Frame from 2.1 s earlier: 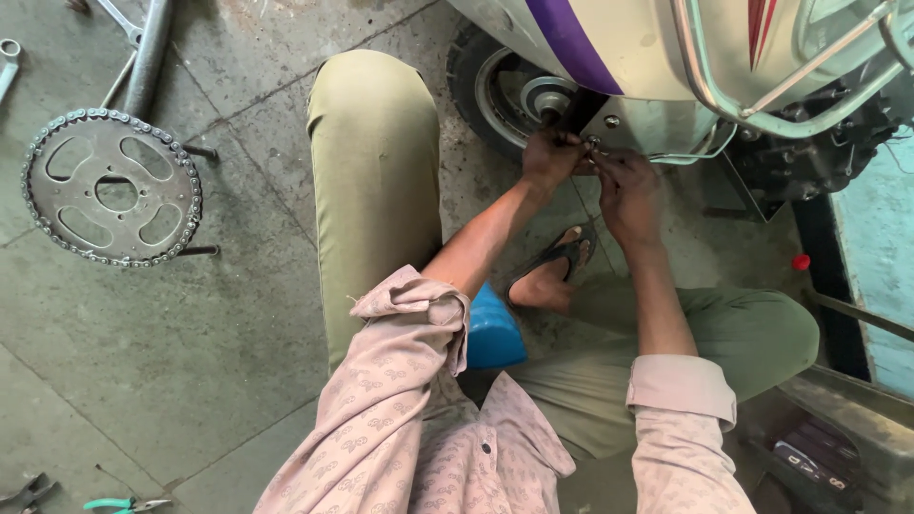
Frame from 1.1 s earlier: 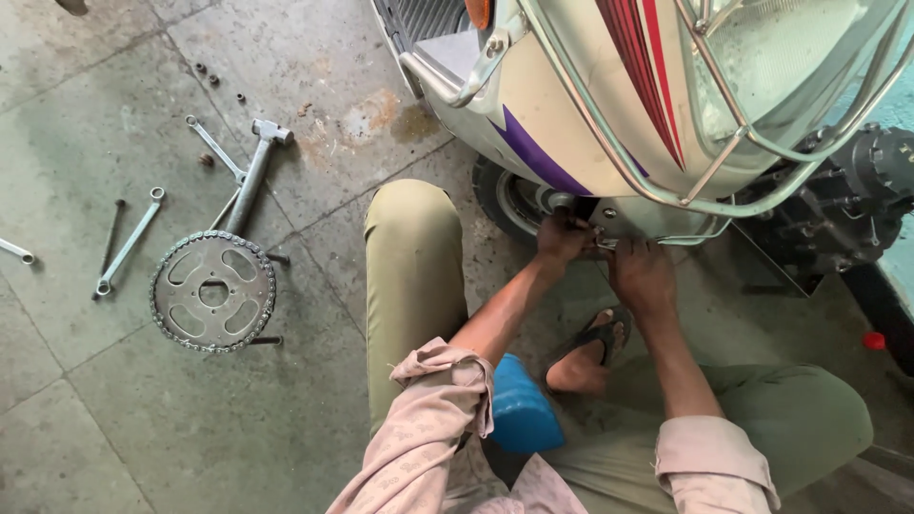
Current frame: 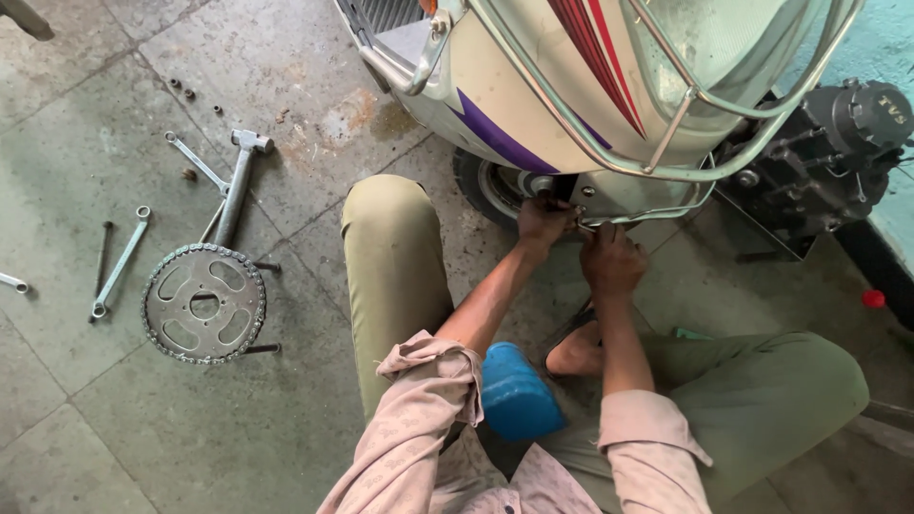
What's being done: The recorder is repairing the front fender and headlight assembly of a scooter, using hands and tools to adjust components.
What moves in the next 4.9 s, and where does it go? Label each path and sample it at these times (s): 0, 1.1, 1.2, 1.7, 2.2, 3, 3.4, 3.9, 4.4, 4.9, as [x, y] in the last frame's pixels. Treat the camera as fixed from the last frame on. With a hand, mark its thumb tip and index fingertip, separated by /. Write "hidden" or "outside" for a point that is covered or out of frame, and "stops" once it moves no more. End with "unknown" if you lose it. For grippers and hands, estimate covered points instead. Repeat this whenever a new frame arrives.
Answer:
small metal spanner: [594, 231] [584, 243] [581, 245] [579, 261] [572, 255] [551, 254] [552, 256] hidden hidden hidden
left hand: [579, 209]/[568, 210] [574, 218]/[552, 216] [576, 219]/[552, 215] [590, 225]/[563, 223] [587, 227]/[564, 222] [571, 243]/[544, 181] [570, 244]/[546, 179] [567, 241]/[541, 196] [570, 222]/[551, 217] [567, 212]/[557, 213]
right hand: [584, 227]/[604, 235] [578, 241]/[596, 254] [578, 242]/[592, 256] [579, 247]/[575, 252] [581, 246]/[573, 251] [548, 253]/[558, 245] [548, 249]/[557, 244] [553, 243]/[563, 235] [539, 239]/[547, 244] [534, 239]/[541, 245]

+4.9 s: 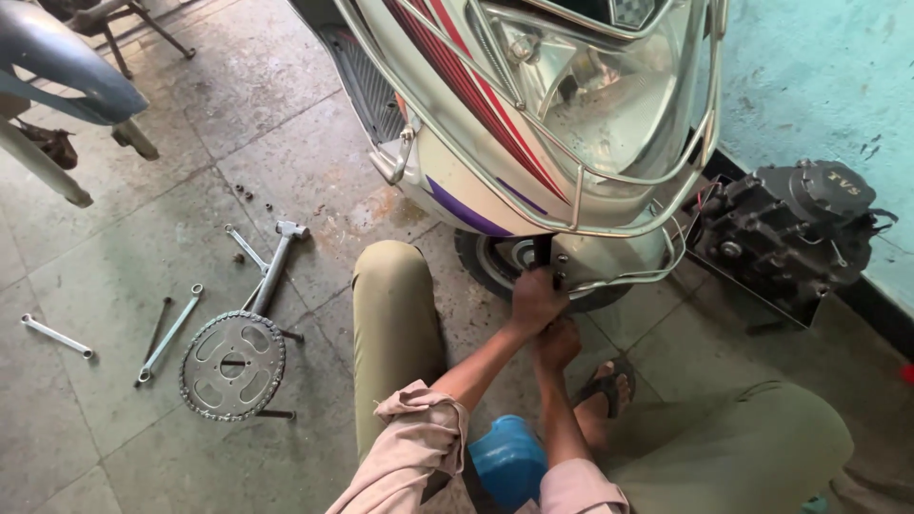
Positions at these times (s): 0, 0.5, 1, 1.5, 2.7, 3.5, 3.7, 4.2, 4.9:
small metal spanner: hidden hidden [588, 300] [570, 283] [566, 281] [559, 287] [561, 286] [563, 286] [569, 292]
left hand: [564, 282]/[556, 284] [562, 286]/[555, 281] [564, 280]/[551, 275] [553, 279]/[554, 279] [539, 280]/[544, 280] [549, 280]/[549, 280] [554, 279]/[554, 283] [557, 279]/[551, 289] [563, 274]/[552, 277]
right hand: [544, 314]/[552, 320] [544, 312]/[552, 309] [590, 308]/[589, 303] [582, 291]/[578, 285] [585, 282]/[578, 277] [564, 293]/[562, 290] [572, 297]/[564, 286] [564, 289]/[569, 284] [568, 290]/[578, 294]

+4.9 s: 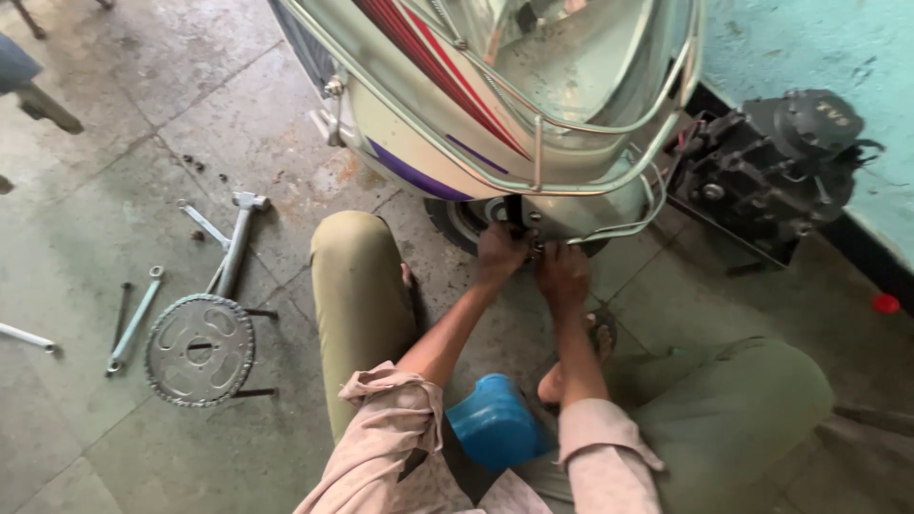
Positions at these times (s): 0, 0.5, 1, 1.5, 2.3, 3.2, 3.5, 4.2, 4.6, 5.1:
small metal spanner: [543, 250] [543, 251] [549, 268] [545, 273] [547, 263] [540, 223] [528, 230] [521, 253] [509, 248] [502, 249]
left hand: [536, 231]/[525, 234] [530, 233]/[521, 234] [536, 248]/[526, 243] [541, 245]/[530, 243] [528, 242]/[525, 234] [525, 224]/[531, 225] [524, 230]/[530, 228] [512, 239]/[507, 221] [502, 238]/[499, 233] [488, 233]/[491, 232]
right hand: [541, 248]/[551, 252] [541, 258]/[558, 253] [550, 265]/[568, 274] [541, 268]/[552, 280] [549, 271]/[552, 267] [521, 228]/[531, 225] [517, 229]/[528, 232] [511, 244]/[517, 240] [507, 237]/[513, 235] [502, 238]/[507, 236]

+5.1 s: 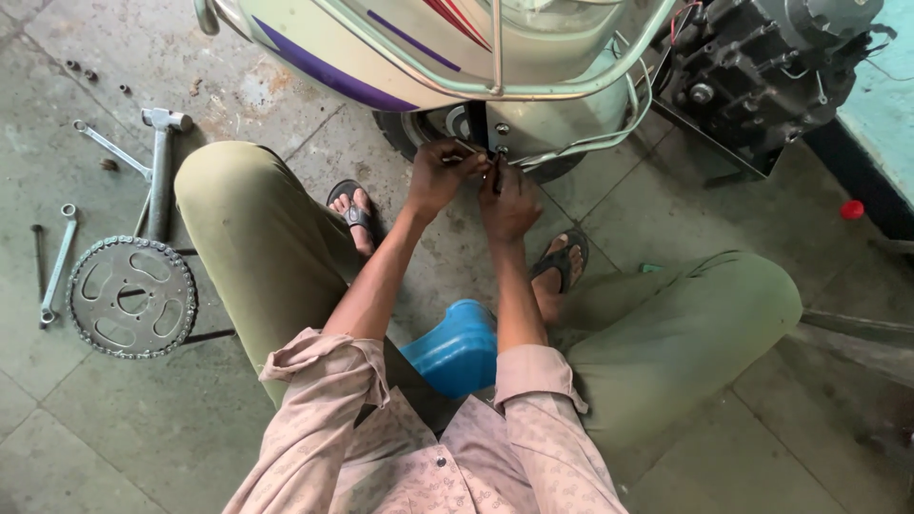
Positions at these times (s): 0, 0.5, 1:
left hand: [480, 156]/[483, 154] [491, 166]/[489, 157] [495, 169]/[493, 161]

